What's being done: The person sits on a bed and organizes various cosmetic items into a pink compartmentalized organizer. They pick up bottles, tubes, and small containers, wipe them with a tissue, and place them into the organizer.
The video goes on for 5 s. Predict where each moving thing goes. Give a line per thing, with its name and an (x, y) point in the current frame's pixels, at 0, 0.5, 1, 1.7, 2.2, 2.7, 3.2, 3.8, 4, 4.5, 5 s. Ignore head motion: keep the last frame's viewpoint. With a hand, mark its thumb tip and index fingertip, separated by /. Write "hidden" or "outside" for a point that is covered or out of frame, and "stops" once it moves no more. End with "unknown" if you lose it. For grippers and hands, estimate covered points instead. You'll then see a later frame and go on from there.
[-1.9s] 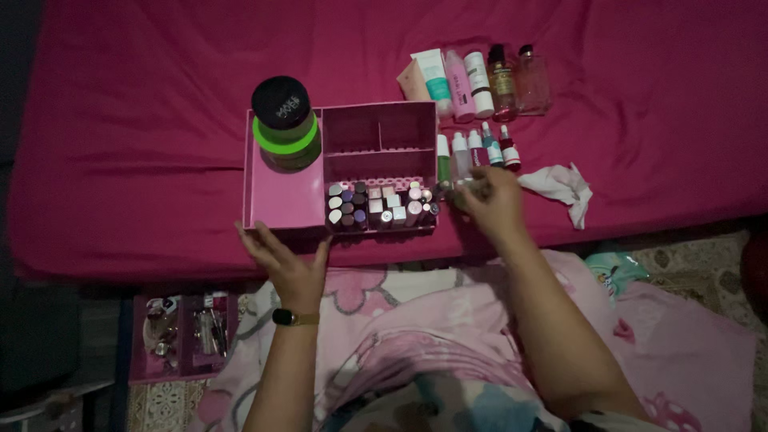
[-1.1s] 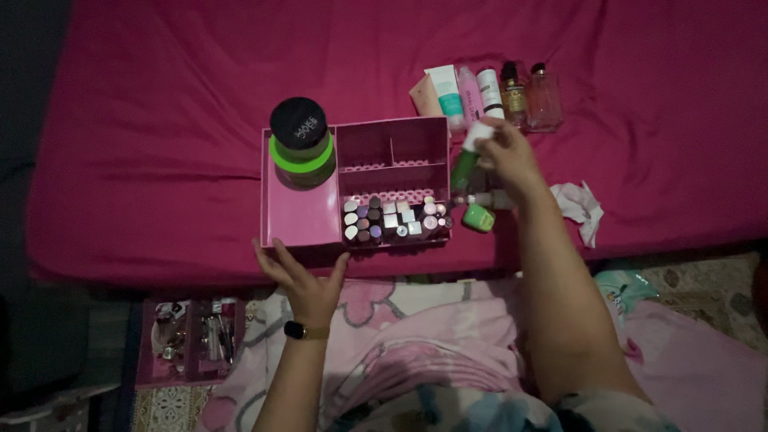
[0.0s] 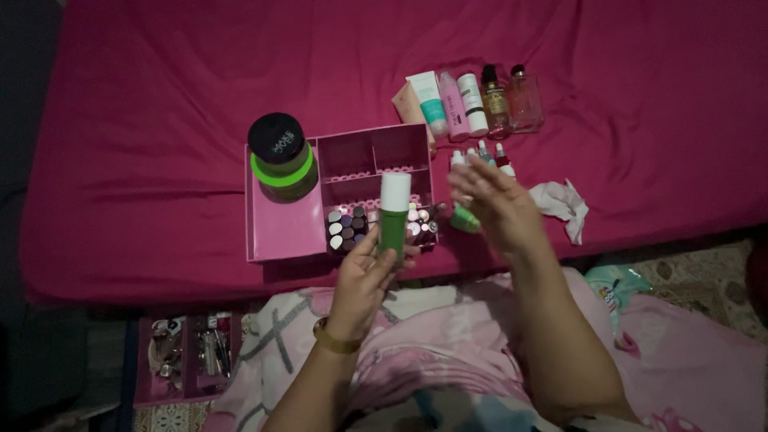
green bottle with white cap: (392, 216) (399, 208) (380, 162) (356, 180) (348, 190) stops
white and teal tube: (427, 102) (427, 102) (427, 102) (427, 102) (427, 102) (427, 102) (427, 102) (423, 96) (416, 98) (502, 32) (328, 215)
peach cosmetic tube: (407, 106) (407, 106) (407, 106) (407, 106) (407, 106) (407, 106) (407, 106) (405, 112) (403, 114) (529, 63) (422, 222)
left hand: (395, 249)/(397, 217) (366, 229)/(400, 222) (332, 253)/(362, 239) (367, 270)/(388, 261) (371, 270)/(391, 262) (373, 272)/(392, 262) (375, 273)/(394, 265) (375, 272)/(395, 263) (377, 276)/(394, 261) (374, 271)/(391, 255) (381, 200)/(401, 178)
right hand: (477, 181)/(470, 157) (410, 190)/(400, 153) (381, 160)/(387, 130) (353, 192)/(353, 163) (346, 200)/(341, 177) (370, 165)/(374, 133) (423, 119)/(450, 100) (434, 127)/(429, 116) (427, 129)/(424, 119) (500, 92)/(506, 72) (424, 226)/(393, 176)

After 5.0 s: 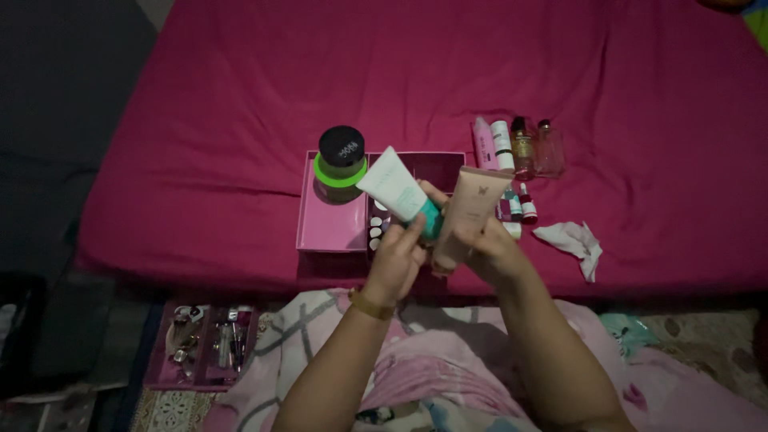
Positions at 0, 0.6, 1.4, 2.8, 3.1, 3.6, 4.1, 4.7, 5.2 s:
white and teal tube: (402, 194) (396, 202) (373, 199) (395, 242) (397, 242) (395, 242) (406, 240) (392, 161) (389, 171)
peach cosmetic tube: (468, 216) (465, 195) (458, 154) (401, 172) (401, 172) (401, 172) (401, 172) hidden hidden
left hand: (420, 210)/(437, 195) (394, 218)/(408, 209) (394, 232)/(386, 211) (405, 239)/(381, 225) (406, 242)/(384, 225) (410, 252)/(382, 226) (415, 259)/(386, 204) (400, 290)/(385, 268) (396, 285)/(383, 264)
right hand: (461, 229)/(434, 190) (471, 193)/(459, 181) (448, 161)/(468, 133) (367, 338)/(343, 305) (382, 331)/(349, 305) (404, 300)/(399, 278) (417, 244)/(415, 217) (401, 156)/(405, 147) (392, 172)/(404, 163)

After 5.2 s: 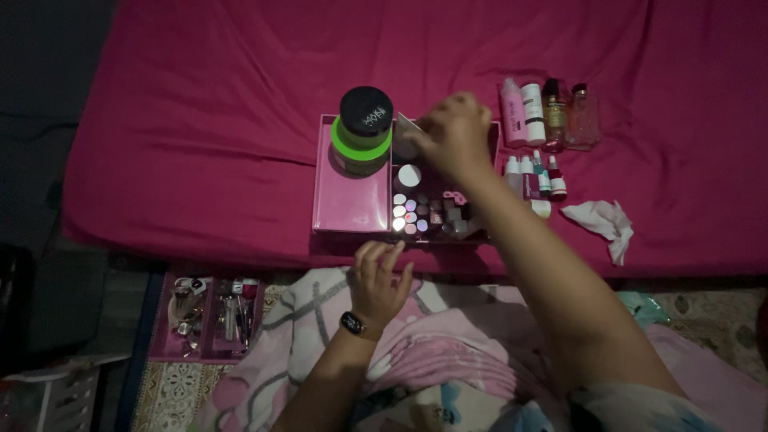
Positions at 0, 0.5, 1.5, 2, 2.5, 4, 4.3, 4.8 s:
white and teal tube: (406, 137) (408, 139) (408, 139) (408, 139) (408, 139) (470, 163) (460, 176) (462, 176)
peach cosmetic tube: hidden (430, 143) (430, 142) (488, 131) (482, 180) hidden hidden (486, 169)
right hand: (410, 139)/(424, 128) (433, 128)/(432, 116) (441, 135)/(443, 124) (517, 125)/(520, 125) (496, 179)/(500, 173) (482, 163)/(488, 152) (472, 180)/(482, 175) (540, 122)/(547, 113)

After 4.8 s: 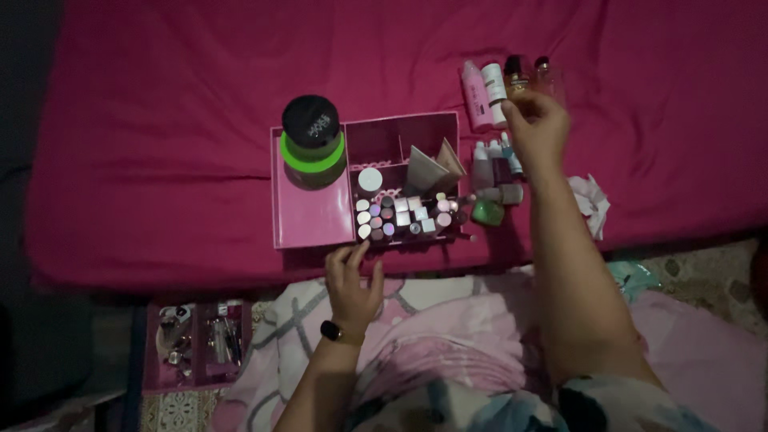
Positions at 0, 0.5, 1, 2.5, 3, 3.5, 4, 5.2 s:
green bottle with white cap: (370, 182) (370, 182) (370, 182) (370, 182) (370, 182) (370, 182) (375, 180) (390, 138)
pink spray bottle: (475, 96) (474, 79) (481, 69) (392, 106) (372, 129) (368, 138) stops
right hand: (501, 107)/(507, 97) (470, 114)/(488, 105) (482, 104)/(484, 90) (407, 77)/(412, 55) (371, 140)/(371, 103) (372, 153)/(368, 117) (374, 192)/(384, 173) (389, 148)/(392, 127)

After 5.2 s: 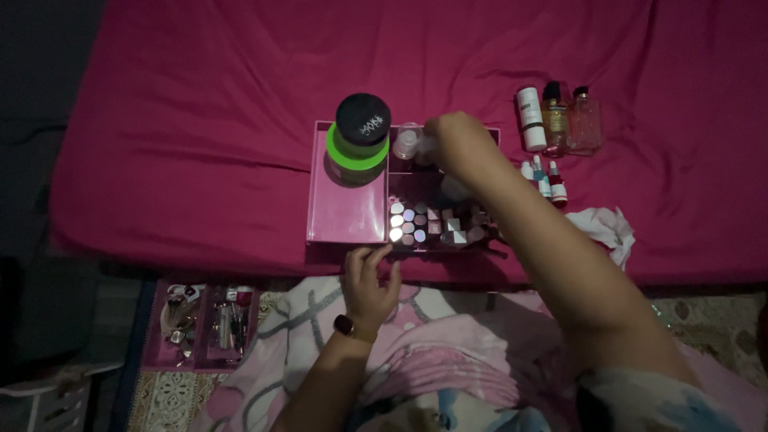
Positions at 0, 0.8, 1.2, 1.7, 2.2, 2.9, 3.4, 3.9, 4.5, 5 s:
white bottle with dark band: (530, 119) (527, 115) (532, 97) (516, 108) (496, 120) (467, 140) (454, 146) (457, 146) (467, 124) (417, 168)
right hand: (422, 158)/(428, 137) (515, 152)/(537, 134) (551, 119)/(564, 100) (538, 107)/(550, 83) (513, 120)/(518, 96) (468, 142)/(470, 122) (453, 153)/(455, 141) (453, 153)/(463, 134) (482, 127)/(485, 89) (423, 182)/(412, 147)

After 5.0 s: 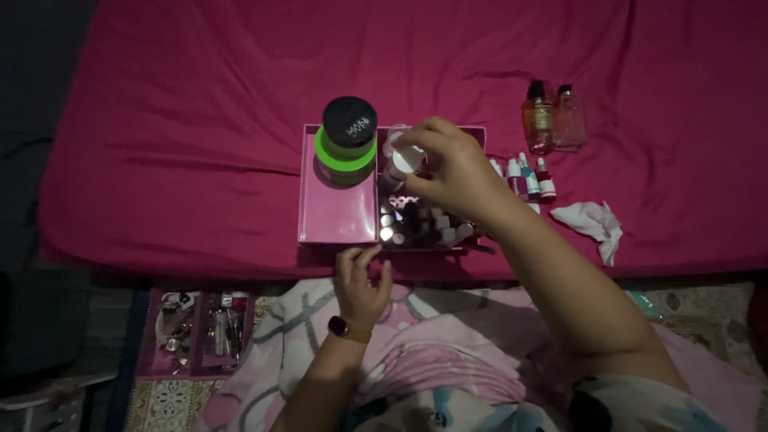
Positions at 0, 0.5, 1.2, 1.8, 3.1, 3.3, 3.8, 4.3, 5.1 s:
green bottle with white cap: (415, 147) (415, 147) (415, 147) (412, 147) (411, 179) (411, 185) stops
white bottle with dark band: (402, 166) (395, 182) (406, 190) hidden (389, 181) stops
left hand: (387, 261)/(376, 246) (387, 262)/(376, 247) (386, 261)/(375, 246) (438, 210)/(442, 196) (391, 207)/(391, 185) (389, 207)/(390, 185) (378, 252)/(384, 234) (387, 282)/(396, 270) (386, 285)/(393, 272)
right hand: (408, 179)/(396, 145) (395, 192)/(387, 164) (424, 156)/(426, 127) (409, 156)/(418, 131) (413, 192)/(403, 175) (411, 186)/(406, 160) (387, 151)/(383, 118) (423, 150)/(428, 125) (439, 179)/(438, 165)

